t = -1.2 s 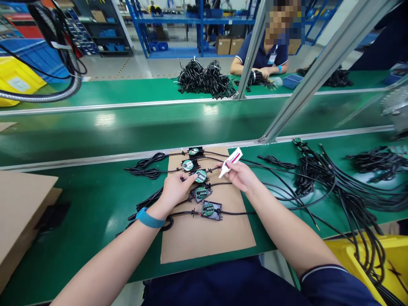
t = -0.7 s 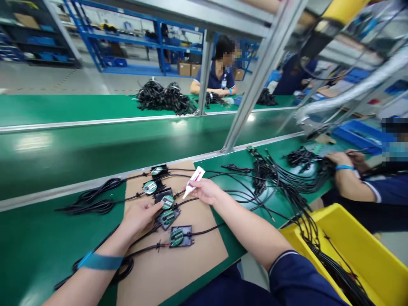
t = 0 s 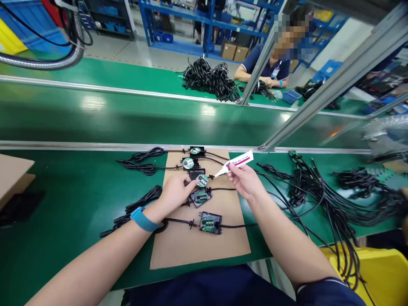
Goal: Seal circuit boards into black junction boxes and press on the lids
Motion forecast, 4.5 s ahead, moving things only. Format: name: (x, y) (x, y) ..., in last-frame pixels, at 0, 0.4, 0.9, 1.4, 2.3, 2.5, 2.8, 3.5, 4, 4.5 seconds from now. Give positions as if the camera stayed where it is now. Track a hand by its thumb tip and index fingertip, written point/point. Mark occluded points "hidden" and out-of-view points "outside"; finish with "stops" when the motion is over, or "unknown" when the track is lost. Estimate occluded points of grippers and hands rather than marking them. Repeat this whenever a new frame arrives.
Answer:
white sealant tube: (237, 162) (217, 166) (205, 169) (209, 173) (203, 172) (204, 174) (207, 177) (240, 180) (218, 204) (216, 207)
left hand: (197, 181)/(189, 188) (193, 178)/(188, 181) (191, 178)/(187, 181) (192, 178)/(187, 181) (190, 179)/(187, 182) (190, 179)/(187, 182) (191, 179)/(187, 181) (186, 188)/(183, 181) (187, 204)/(186, 209) (186, 203)/(185, 209)
right hand: (229, 165)/(228, 165) (206, 166)/(207, 170) (198, 170)/(200, 175) (203, 173)/(203, 178) (196, 172)/(198, 178) (196, 174)/(198, 179) (200, 177)/(200, 182) (225, 179)/(224, 182) (211, 202)/(205, 200) (213, 204)/(204, 202)

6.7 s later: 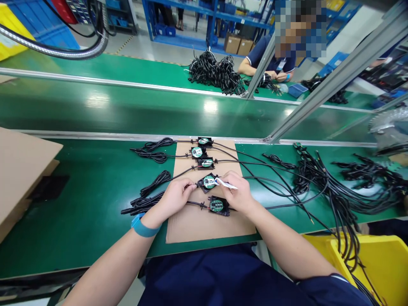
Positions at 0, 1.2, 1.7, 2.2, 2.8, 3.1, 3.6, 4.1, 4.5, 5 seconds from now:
white sealant tube: (227, 184) (228, 188) (233, 187) (234, 189) (227, 193) (226, 192) (233, 193) (272, 147) (266, 145) (267, 146)
left hand: (196, 185)/(197, 190) (203, 209)/(202, 207) (203, 209)/(202, 208) (205, 209)/(204, 207) (204, 209)/(203, 207) (203, 208)/(203, 206) (204, 208)/(203, 206) (205, 211)/(208, 204) (205, 209)/(208, 205) (215, 206)/(210, 208)
right hand: (221, 183)/(218, 186) (220, 191)/(223, 198) (225, 192)/(231, 199) (223, 192)/(225, 200) (218, 196)/(222, 204) (220, 196)/(225, 204) (226, 195)/(233, 205) (263, 148)/(267, 148) (259, 150)/(261, 149) (239, 216)/(233, 215)

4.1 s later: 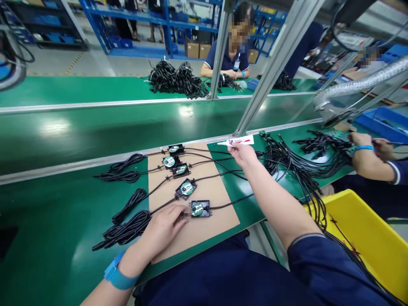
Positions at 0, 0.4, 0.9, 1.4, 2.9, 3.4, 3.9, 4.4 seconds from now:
black junction box with circuit board and cables: (200, 208) (201, 209) (203, 209) (202, 209) (204, 215) stops
left hand: (186, 220)/(188, 211) (185, 218)/(188, 213) (194, 212)/(191, 215) (198, 208)/(190, 209) (198, 215)/(195, 210) (198, 215)/(195, 210) (191, 225)/(190, 219) (191, 219)/(190, 228)
right hand: (230, 144)/(232, 144) (227, 147)/(229, 146) (218, 215)/(214, 215) (216, 213)/(215, 215) (217, 213)/(218, 217) (215, 218)/(209, 212) (208, 223)/(206, 218) (208, 220)/(204, 217)

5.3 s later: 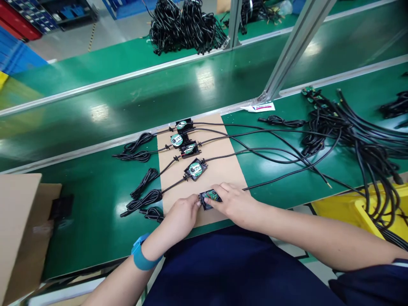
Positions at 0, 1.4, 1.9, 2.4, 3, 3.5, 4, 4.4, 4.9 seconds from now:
black junction box with circuit board and cables: (210, 199) (212, 208) stops
left hand: (199, 201)/(198, 209) (186, 182)/(185, 178) (187, 173)/(183, 176) (192, 171)/(184, 173) (193, 176)/(188, 173) stops
right hand: (218, 207)/(205, 198) (210, 162)/(209, 162) (209, 168)/(210, 171) (207, 164)/(209, 168) (207, 167)/(211, 173) (207, 168)/(208, 172) (205, 166)/(208, 171) (205, 166)/(207, 172) (208, 167)/(211, 171)

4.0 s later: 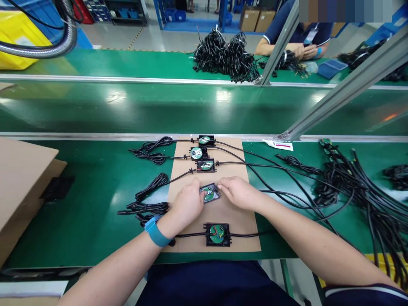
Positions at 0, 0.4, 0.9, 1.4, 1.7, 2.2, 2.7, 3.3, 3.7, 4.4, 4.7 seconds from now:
black junction box with circuit board and cables: (210, 193) (210, 193) (210, 193) (209, 198) (208, 197) (210, 197) (210, 198) (209, 198) (209, 200) (208, 208) (210, 213)
left hand: (203, 191)/(201, 188) (202, 192)/(200, 188) (202, 192)/(201, 188) (206, 195)/(206, 190) (202, 202)/(201, 188) (197, 198)/(197, 204) (196, 199)/(196, 206) (195, 204)/(197, 206) (197, 202)/(196, 207) (202, 206)/(194, 211) (199, 197)/(194, 195)
right hand: (220, 187)/(220, 193) (220, 187)/(220, 193) (222, 189)/(223, 193) (216, 206)/(210, 202) (213, 207)/(214, 205) (213, 206)/(216, 206) (214, 205)/(216, 206) (213, 207)/(205, 196) (212, 207)/(206, 199) (215, 220)/(204, 206) (215, 211)/(209, 203)

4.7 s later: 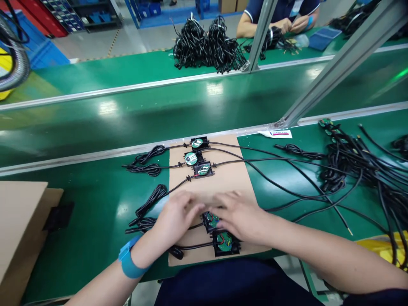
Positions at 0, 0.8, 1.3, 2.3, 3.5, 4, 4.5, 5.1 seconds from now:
black junction box with circuit board and cables: (203, 170) (208, 190) (208, 192) (210, 190) (207, 192) stops
left hand: (200, 203)/(195, 203) (200, 192)/(194, 195) (205, 189)/(196, 189) (204, 188)/(198, 190) (201, 190)/(198, 185) (195, 195)/(196, 201) (196, 197)/(196, 204) (199, 201)/(201, 199)
right hand: (218, 216)/(211, 208) (225, 193)/(224, 194) (223, 196)/(225, 200) (223, 191)/(222, 193) (208, 203)/(208, 196) (208, 203)/(214, 201) (208, 202)/(211, 198) (210, 196)/(212, 196)

